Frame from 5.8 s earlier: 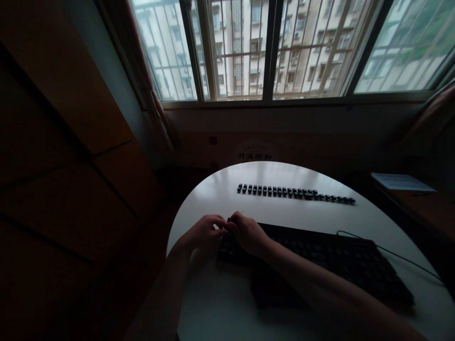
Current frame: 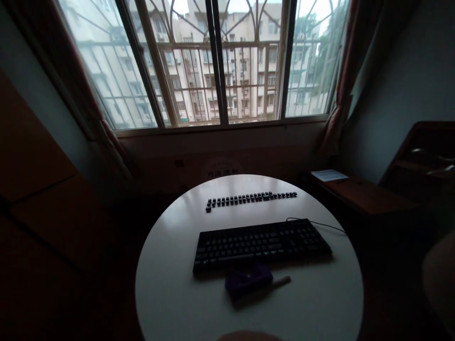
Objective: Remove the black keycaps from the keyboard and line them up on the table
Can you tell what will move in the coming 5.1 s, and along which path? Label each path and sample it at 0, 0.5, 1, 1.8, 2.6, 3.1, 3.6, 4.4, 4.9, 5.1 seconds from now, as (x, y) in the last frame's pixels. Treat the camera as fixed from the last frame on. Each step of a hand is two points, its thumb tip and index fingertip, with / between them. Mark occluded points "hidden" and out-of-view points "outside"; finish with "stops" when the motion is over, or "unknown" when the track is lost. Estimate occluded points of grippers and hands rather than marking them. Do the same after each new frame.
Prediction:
wire keycap puller: hidden hidden (207, 221) (219, 225) (220, 227) (216, 233) (217, 234) (221, 226) (222, 219) (223, 219)
black keycap: hidden hidden hidden hidden hidden hidden hidden (211, 234) (213, 222) (213, 222)

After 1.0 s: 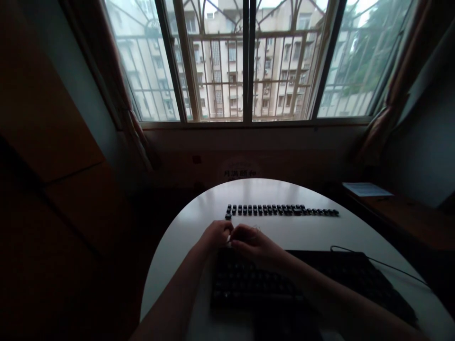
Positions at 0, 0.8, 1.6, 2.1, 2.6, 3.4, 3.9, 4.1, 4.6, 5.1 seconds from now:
wire keycap puller: (235, 239) (245, 242) (246, 243) (240, 250) (241, 252) (247, 242) (249, 233) (250, 233) (258, 241) hidden
black keycap: hidden hidden hidden hidden hidden (234, 251) (238, 236) (237, 235) (236, 225) (237, 219)
left hand: (233, 231)/(235, 235) (232, 245)/(226, 245) (230, 253)/(225, 251) (231, 254)/(225, 252) (231, 253)/(225, 251) (231, 254)/(224, 251) (237, 237)/(236, 233) (240, 238)/(239, 235) (239, 227)/(238, 223) (237, 225)/(237, 221)
right hand: (231, 243)/(232, 242) (241, 237)/(242, 244) (240, 244)/(242, 250) (234, 256)/(236, 258) (236, 257)/(237, 258) (242, 244)/(244, 248) (249, 232)/(249, 236) (248, 234)/(249, 238) (258, 226)/(252, 233) (237, 224)/(236, 220)

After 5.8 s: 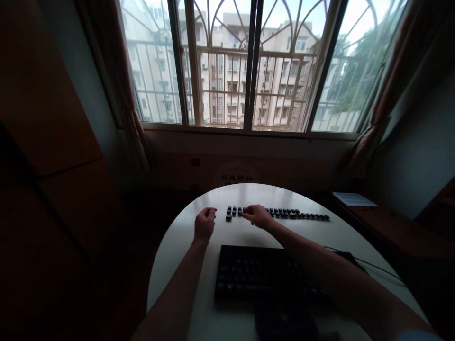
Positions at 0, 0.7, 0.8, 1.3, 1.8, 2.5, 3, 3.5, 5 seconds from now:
wire keycap puller: hidden hidden hidden hidden (249, 242) (249, 242) (246, 251) (256, 238) (265, 251)
black keycap: (244, 215) (235, 219) stops
black keycap: hidden hidden hidden hidden hidden hidden hidden (245, 245) (242, 230)
left hand: (214, 209)/(217, 211) (209, 207)/(216, 214) (210, 207)/(217, 215) (213, 208)/(217, 219) (242, 229)/(238, 239) (243, 231)/(238, 241) (242, 231)/(238, 240) (241, 229)/(236, 236) (245, 230)/(242, 230)
right hand: (244, 216)/(243, 215) (238, 220)/(237, 218) (237, 219)/(237, 218) (248, 201)/(240, 211) (247, 243)/(245, 243) (244, 248)/(243, 250) (242, 260)/(242, 260) (256, 232)/(255, 238) (256, 244)/(250, 242)

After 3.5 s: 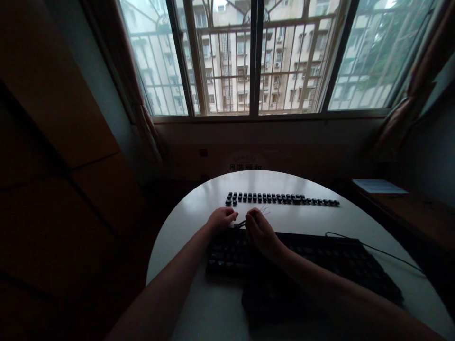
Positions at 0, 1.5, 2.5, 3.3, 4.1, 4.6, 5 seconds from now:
wire keycap puller: (248, 221) (255, 233) (250, 231) hidden hidden hidden hidden
black keycap: (236, 226) (235, 213) (240, 217) (241, 204) stops
left hand: (238, 213)/(234, 220) (237, 212)/(236, 213) (241, 218)/(242, 222) (213, 197)/(214, 205) (214, 197)/(212, 210) stops
right hand: (248, 215)/(248, 220) (246, 225)/(240, 224) (241, 224)/(238, 219) (243, 206)/(243, 202) (242, 205)/(242, 201) stops

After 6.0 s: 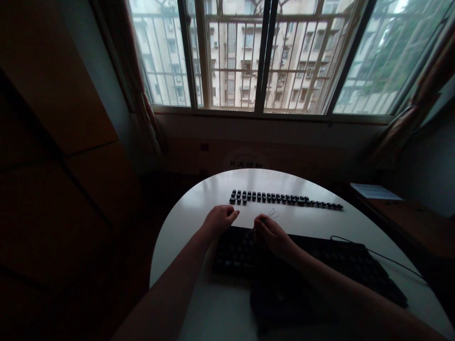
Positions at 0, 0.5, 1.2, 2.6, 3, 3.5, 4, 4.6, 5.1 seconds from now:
wire keycap puller: (262, 224) (256, 227) (256, 231) (257, 225) (266, 233) hidden hidden hidden (271, 205)
black keycap: hidden hidden hidden (246, 215) (250, 219) (255, 214) (252, 201) stops
left hand: (238, 211)/(232, 221) (246, 223)/(242, 228) (246, 221)/(241, 227) (245, 216)/(241, 222) (250, 219)/(248, 226) (257, 218)/(263, 222) (235, 209)/(233, 220) (237, 216)/(231, 225) (234, 209)/(229, 220)
right hand: (255, 221)/(255, 229) (249, 227)/(251, 235) (251, 229)/(250, 237) (261, 224)/(257, 233) (265, 227)/(254, 224) (259, 224)/(252, 217) (254, 202)/(251, 201) (251, 204)/(249, 202) (275, 183)/(261, 196)

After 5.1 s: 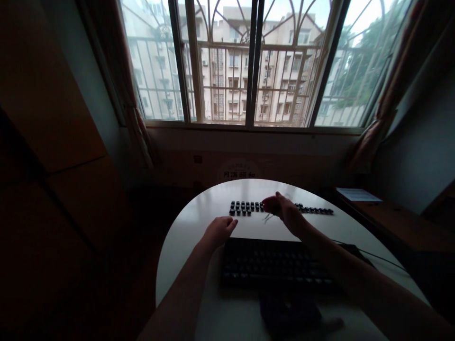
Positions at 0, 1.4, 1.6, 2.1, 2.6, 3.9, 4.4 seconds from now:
wire keycap puller: (272, 214) (268, 237) (265, 240) (274, 234) (271, 231) hidden hidden
black keycap: hidden hidden hidden (263, 241) (259, 228) (266, 229) (258, 219)
left hand: (237, 221)/(232, 232) (253, 237)/(249, 237) (253, 237)/(248, 238) (253, 237)/(248, 238) (257, 226)/(257, 232) (266, 231)/(268, 237) (232, 211)/(235, 217)
right hand: (274, 193)/(262, 206) (265, 235)/(265, 245) (262, 242)/(263, 248) (273, 230)/(271, 238) (273, 235)/(268, 236) (268, 237)/(264, 230) (259, 221)/(257, 220)

